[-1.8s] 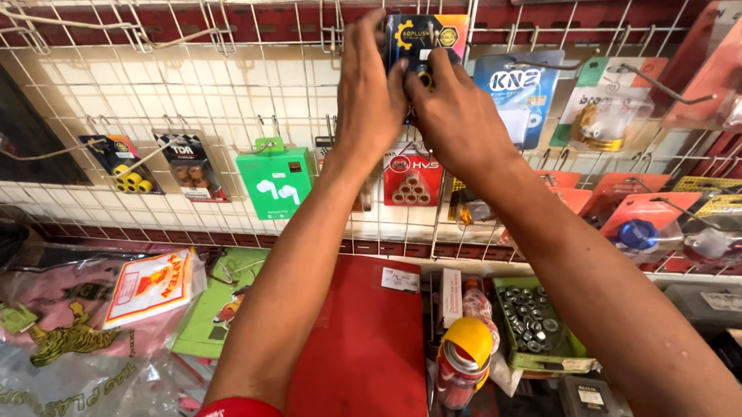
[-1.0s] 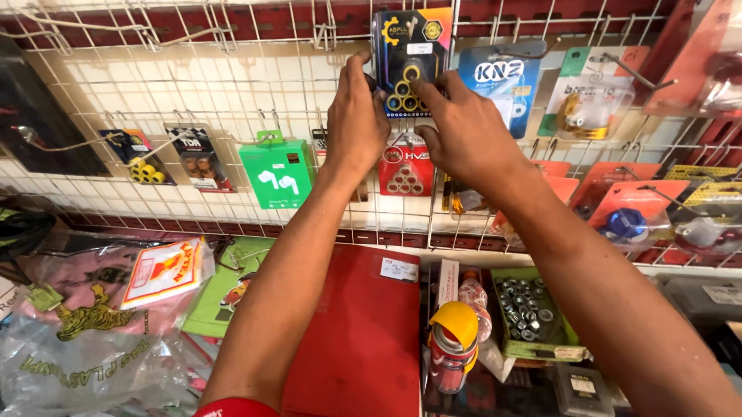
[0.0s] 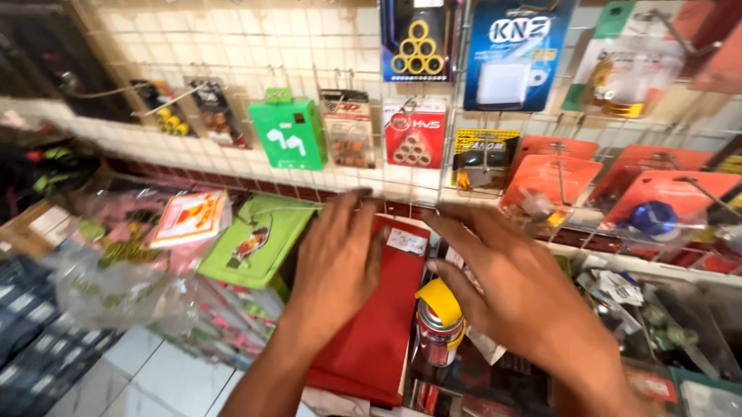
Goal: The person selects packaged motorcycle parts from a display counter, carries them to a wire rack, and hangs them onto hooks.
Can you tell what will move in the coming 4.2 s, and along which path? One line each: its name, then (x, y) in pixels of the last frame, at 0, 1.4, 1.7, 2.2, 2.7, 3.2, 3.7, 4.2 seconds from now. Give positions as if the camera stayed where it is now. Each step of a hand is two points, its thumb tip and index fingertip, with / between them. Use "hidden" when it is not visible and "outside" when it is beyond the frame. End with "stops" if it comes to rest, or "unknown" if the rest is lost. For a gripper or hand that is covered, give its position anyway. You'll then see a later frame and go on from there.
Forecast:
left hand: (378, 234)/(372, 201) outside outside unknown
right hand: (436, 269)/(431, 213) outside outside unknown

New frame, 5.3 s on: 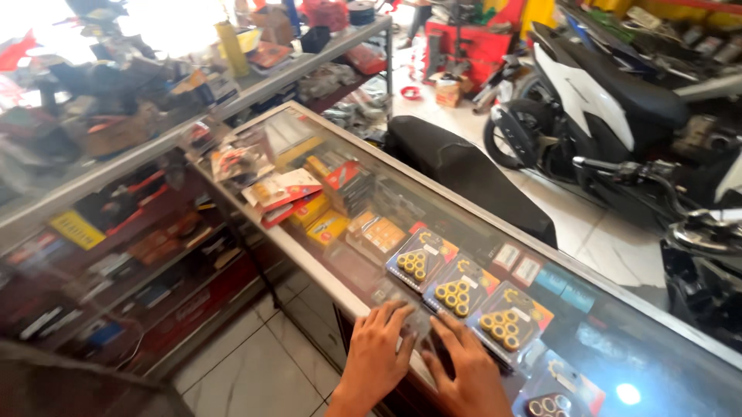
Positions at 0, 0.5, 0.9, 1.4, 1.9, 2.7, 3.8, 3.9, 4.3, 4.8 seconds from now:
dark blister pack of yellow rollers: (420, 257) (420, 257) (423, 252) (406, 248) (421, 302) outside hidden hidden hidden hidden
left hand: (412, 336)/(413, 306) (385, 253)/(387, 238) (403, 252)/(395, 235) (385, 256)/(383, 248) (390, 301)/(400, 290) outside unknown
right hand: (425, 354)/(434, 317) (393, 288)/(412, 266) (380, 284)/(399, 259) (362, 281)/(379, 260) (398, 309)/(452, 292) outside unknown

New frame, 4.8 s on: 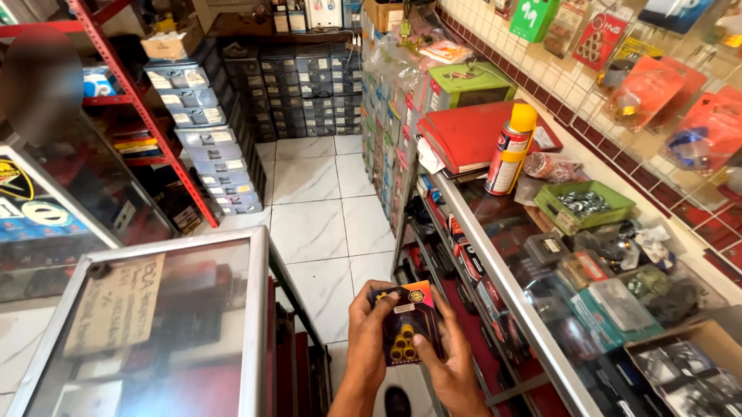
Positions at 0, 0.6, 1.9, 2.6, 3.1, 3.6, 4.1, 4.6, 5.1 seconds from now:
dark blister pack of yellow rollers: (405, 324) (405, 215) (391, 108) (415, 97) (461, 74) (489, 38) outside outside outside
left hand: (394, 293)/(396, 296) (404, 194)/(403, 196) (393, 89)/(392, 96) (418, 77)/(416, 78) (468, 52)/(468, 55) (493, 9)/(498, 7) outside outside outside
right hand: (416, 336)/(433, 288) (414, 225)/(429, 193) (394, 114)/(413, 99) (418, 112)/(443, 98) (460, 89)/(494, 78) (483, 66)/(525, 47) outside outside outside

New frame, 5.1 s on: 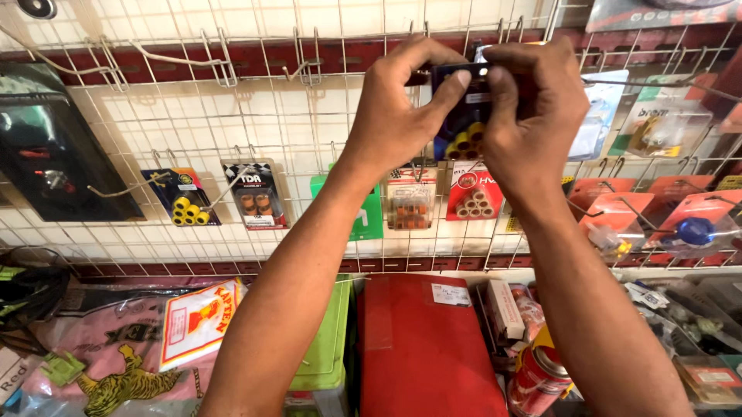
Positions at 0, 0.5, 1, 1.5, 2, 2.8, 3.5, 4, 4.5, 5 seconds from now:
dark blister pack of yellow rollers: (466, 111) (456, 107) (463, 101) (429, 109) (425, 99) (427, 98) (430, 98) (431, 97) (426, 113) (426, 113)
left hand: (468, 83)/(459, 71) (456, 68)/(447, 54) (440, 122)/(431, 121) (431, 71)/(411, 61) (418, 52)/(409, 50) (407, 72)/(422, 50) (411, 86)/(418, 48) (410, 88)/(415, 48) (397, 213)/(397, 180) outside/(370, 415)
right hand: (500, 66)/(496, 62) (486, 57)/(483, 47) (498, 54)/(491, 46) (452, 67)/(446, 54) (438, 70)/(437, 64) (443, 80)/(434, 62) (494, 125)/(487, 97) (495, 134)/(495, 107) (481, 259)/(477, 206) outside/(378, 403)

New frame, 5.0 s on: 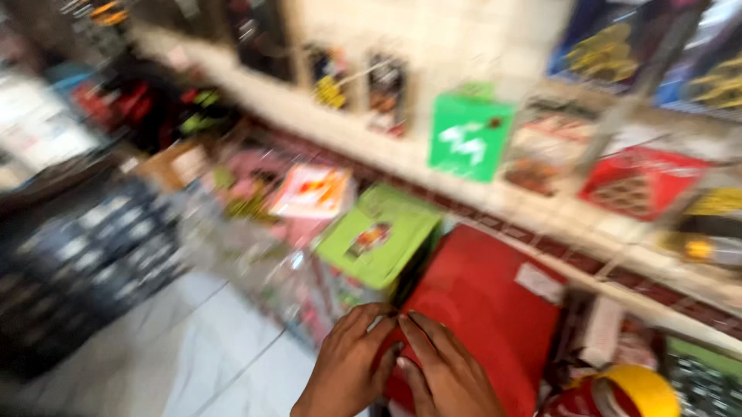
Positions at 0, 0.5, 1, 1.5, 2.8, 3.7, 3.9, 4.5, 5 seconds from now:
left hand: (394, 348)/(396, 319) outside outside outside unknown
right hand: (407, 360)/(409, 316) outside outside outside unknown

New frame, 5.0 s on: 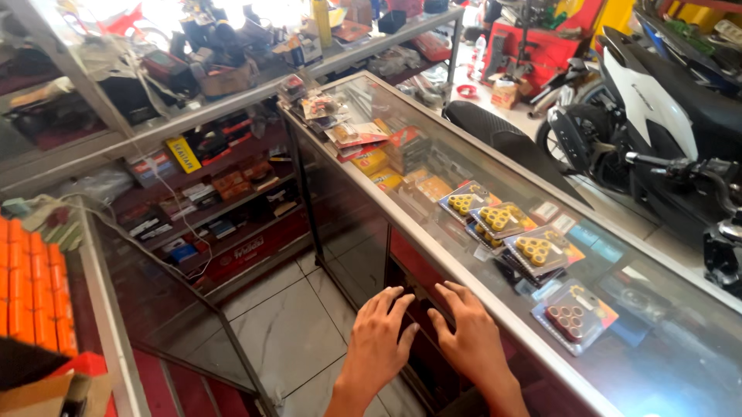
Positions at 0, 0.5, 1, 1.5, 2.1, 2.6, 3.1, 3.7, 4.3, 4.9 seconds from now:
dark blister pack of yellow rollers: (467, 202) (467, 202) (467, 202) (467, 202) (463, 202) (456, 202) (457, 199) (489, 263) outside outside
left hand: (416, 325)/(409, 294) (405, 254)/(405, 231) (434, 190)/(436, 174) (450, 193)/(448, 179) (457, 193)/(453, 183) (447, 181)/(449, 180) (451, 178)/(456, 177) (500, 227)/(506, 226) outside outside
right hand: (432, 312)/(439, 286) (419, 242)/(430, 223) (434, 205)/(451, 184) (432, 213)/(455, 191) (428, 206)/(454, 191) (463, 211)/(479, 198) (471, 204)/(488, 198) (484, 271)/(491, 270) outside outside

